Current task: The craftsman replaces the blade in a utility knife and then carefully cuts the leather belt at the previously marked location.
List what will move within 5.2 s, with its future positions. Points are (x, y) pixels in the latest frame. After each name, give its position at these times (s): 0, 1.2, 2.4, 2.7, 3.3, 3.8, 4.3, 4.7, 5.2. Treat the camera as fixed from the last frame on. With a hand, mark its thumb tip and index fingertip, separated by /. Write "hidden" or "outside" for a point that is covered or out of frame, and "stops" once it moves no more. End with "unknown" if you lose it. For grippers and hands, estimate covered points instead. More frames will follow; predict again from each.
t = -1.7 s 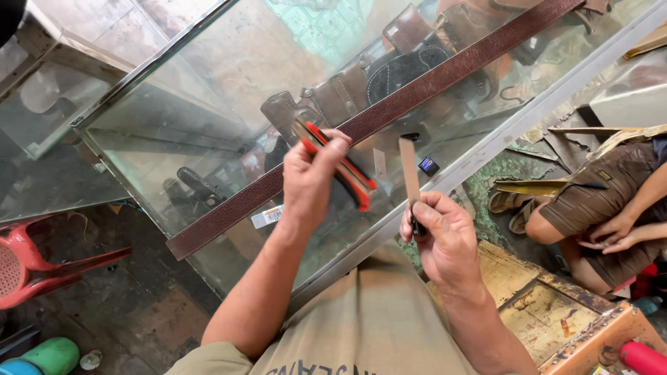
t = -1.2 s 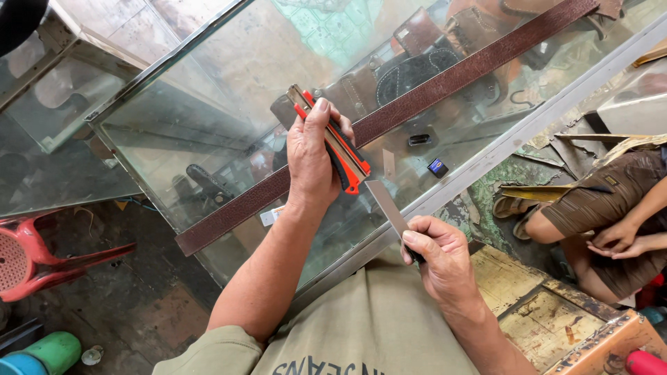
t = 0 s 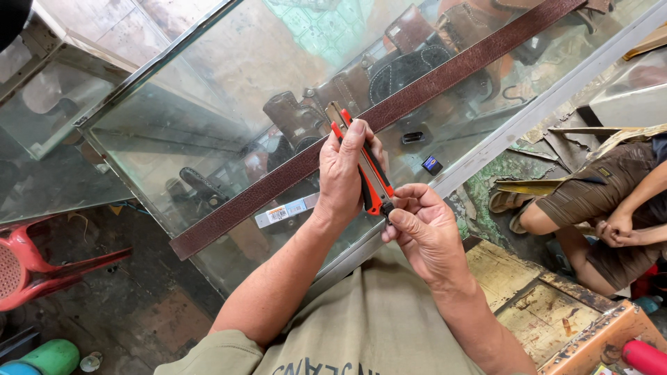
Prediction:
red and black utility knife: (357, 159) (354, 165) (338, 158) (339, 160) (344, 160) (346, 159) (362, 168) (374, 177) (510, 299)
small black knife end cap: (412, 136) (412, 136) (394, 188) (393, 185) (386, 188) (377, 197) hidden hidden hidden
left hand: (360, 128)/(371, 141) (361, 142)/(373, 159) (333, 132)/(348, 133) (334, 132)/(348, 134) (343, 135)/(356, 136) (341, 134)/(356, 141) (369, 148)/(381, 158) (381, 158)/(392, 175) (483, 293)/(488, 286)
right hand: (393, 217)/(398, 199) (374, 195)/(371, 196) (405, 191)/(406, 190) (406, 190)/(405, 182) (391, 200)/(392, 180) (376, 207)/(379, 188) (382, 203)/(373, 201) (385, 214)/(380, 206) (512, 339)/(515, 314)

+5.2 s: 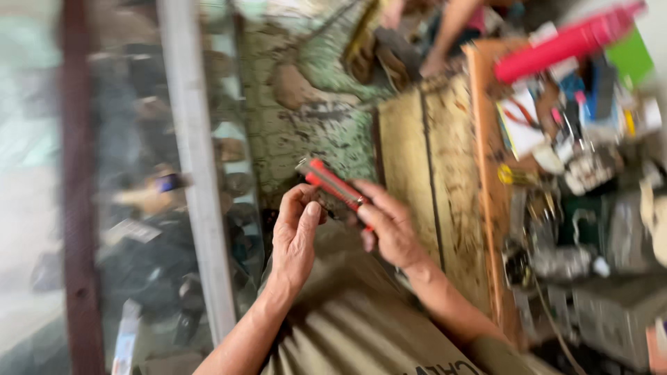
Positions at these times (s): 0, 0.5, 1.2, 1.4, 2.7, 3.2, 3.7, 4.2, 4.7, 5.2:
red and black utility knife: (336, 187) (542, 188) (285, 236) (216, 271) (104, 290) (125, 297) (122, 293) stops
clear plastic blade case: (126, 339) (126, 339) (126, 339) (126, 339) (126, 339) (126, 339) (130, 326) (129, 341) (142, 316) (144, 316)
blue and black blade case cap: (170, 182) (170, 182) (170, 182) (170, 182) (170, 182) (170, 182) (170, 182) (170, 182) (159, 180) (131, 263)
left hand: (312, 210)/(316, 197) (377, 236)/(381, 232) (280, 253)/(273, 236) (196, 297)/(175, 262) (56, 314)/(52, 294) (78, 319)/(73, 299) (121, 367)/(79, 372) outside (117, 365)/(99, 350) (118, 357)/(89, 349)
right hand: (364, 214)/(354, 190) (554, 196)/(556, 193) (319, 231)/(303, 219) (253, 266)/(232, 259) (158, 301)/(147, 282) (164, 288)/(169, 291) (125, 286)/(149, 274) (127, 248)/(121, 239) (145, 205)/(145, 188) (112, 298)/(88, 284)

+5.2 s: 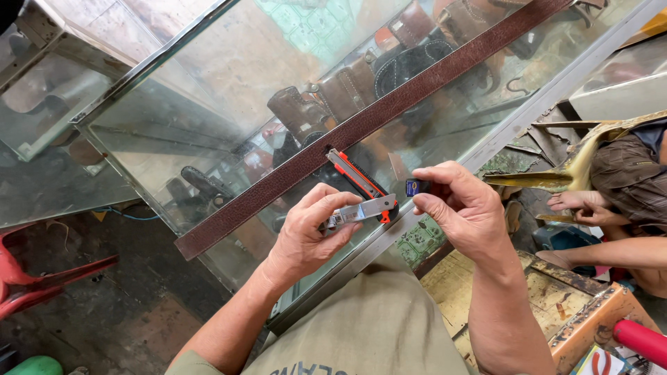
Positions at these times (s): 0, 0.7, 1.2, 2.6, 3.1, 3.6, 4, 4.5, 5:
clear plastic blade case: (357, 213) (354, 207) (352, 207) (355, 212) (347, 225) (340, 211) (380, 198) (507, 334) outside
blue and black blade case cap: (416, 187) (409, 190) (409, 190) (388, 200) (365, 218) (357, 202) (397, 181) (544, 347) outside
short worn blade piece: (397, 166) (397, 166) (397, 166) (397, 166) (396, 166) (396, 167) (437, 213) hidden hidden
left hand: (362, 227)/(360, 205) (361, 224)/(358, 202) (361, 224)/(356, 202) (365, 227)/(361, 205) (356, 241)/(354, 215) (351, 227)/(349, 204) (382, 209)/(389, 192) (538, 364)/(551, 358) outside
right hand: (416, 201)/(416, 179) (406, 199)/(411, 185) (403, 199)/(411, 188) (391, 215)/(391, 197) (381, 234)/(384, 178) (392, 174)/(396, 165) (436, 204)/(446, 201) (532, 348)/(531, 350) outside

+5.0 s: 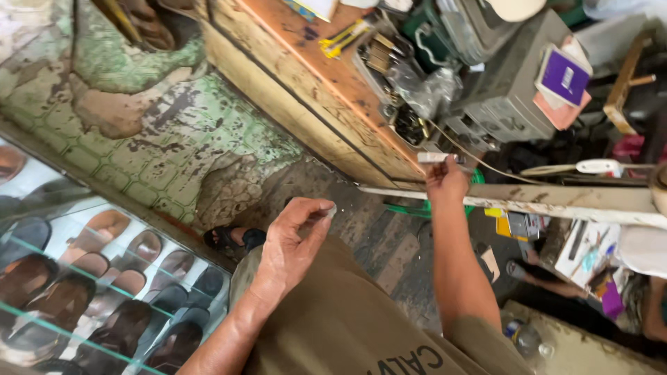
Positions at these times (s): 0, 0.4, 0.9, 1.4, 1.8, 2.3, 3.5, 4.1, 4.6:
left hand: (329, 225)/(332, 211) (334, 234)/(335, 219) (321, 238)/(321, 224) (269, 252)/(268, 250) outside outside outside outside outside
right hand: (451, 156)/(449, 163) (468, 151)/(465, 153) (426, 122)/(421, 121) (361, 134)/(362, 148) outside outside outside outside outside

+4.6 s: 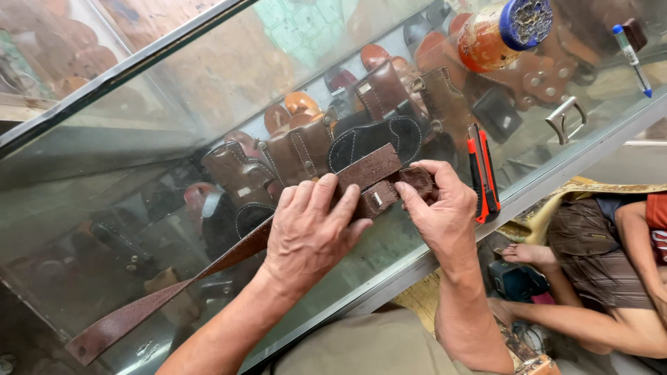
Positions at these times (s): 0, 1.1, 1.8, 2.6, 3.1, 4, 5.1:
short brown leather belt end piece: (388, 195) (377, 198) (363, 204) stops
left hand: (369, 219)/(356, 193) (357, 226)/(360, 202) (345, 237)/(341, 225) (347, 226)/(344, 212) (345, 221)/(342, 212) (344, 223)/(343, 212) (344, 221)/(342, 206)
right hand: (406, 189)/(415, 172) (391, 187)/(402, 166) (388, 186)/(392, 170) stops

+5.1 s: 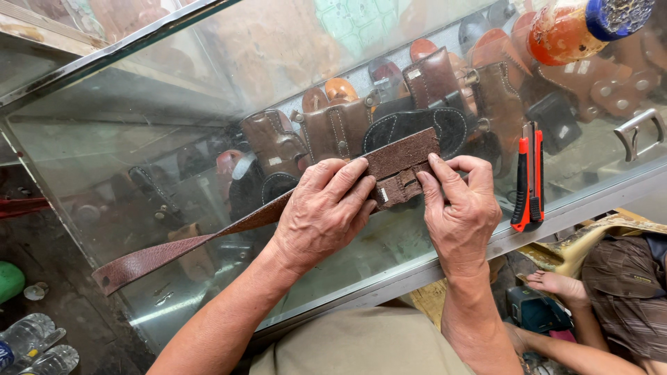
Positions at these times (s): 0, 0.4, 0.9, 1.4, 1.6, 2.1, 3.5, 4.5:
red and black utility knife: (528, 177) (528, 177) (530, 176) (545, 205) (516, 209) (435, 202) hidden (486, 195)
long brown leather belt strap: (261, 217) (259, 217) (259, 235) (259, 237) (259, 231) (256, 234) (244, 234) (261, 230)
short brown leather belt end piece: (396, 190) (389, 212) (374, 228) stops
blue-capped pen: outside outside outside outside outside outside (425, 148) outside
left hand: (373, 200)/(373, 183) (364, 192)/(370, 184) (356, 186)/(365, 179) (357, 175)/(352, 192) (369, 182)/(365, 178) (367, 185)/(365, 183) (352, 193)/(360, 181) (350, 193)/(358, 168)
right hand: (425, 175)/(432, 159) (415, 197)/(426, 177) (505, 185)/(546, 176) (526, 212)/(556, 206) (521, 223)/(521, 202) (437, 223)/(442, 199) (386, 165)/(388, 158) outside

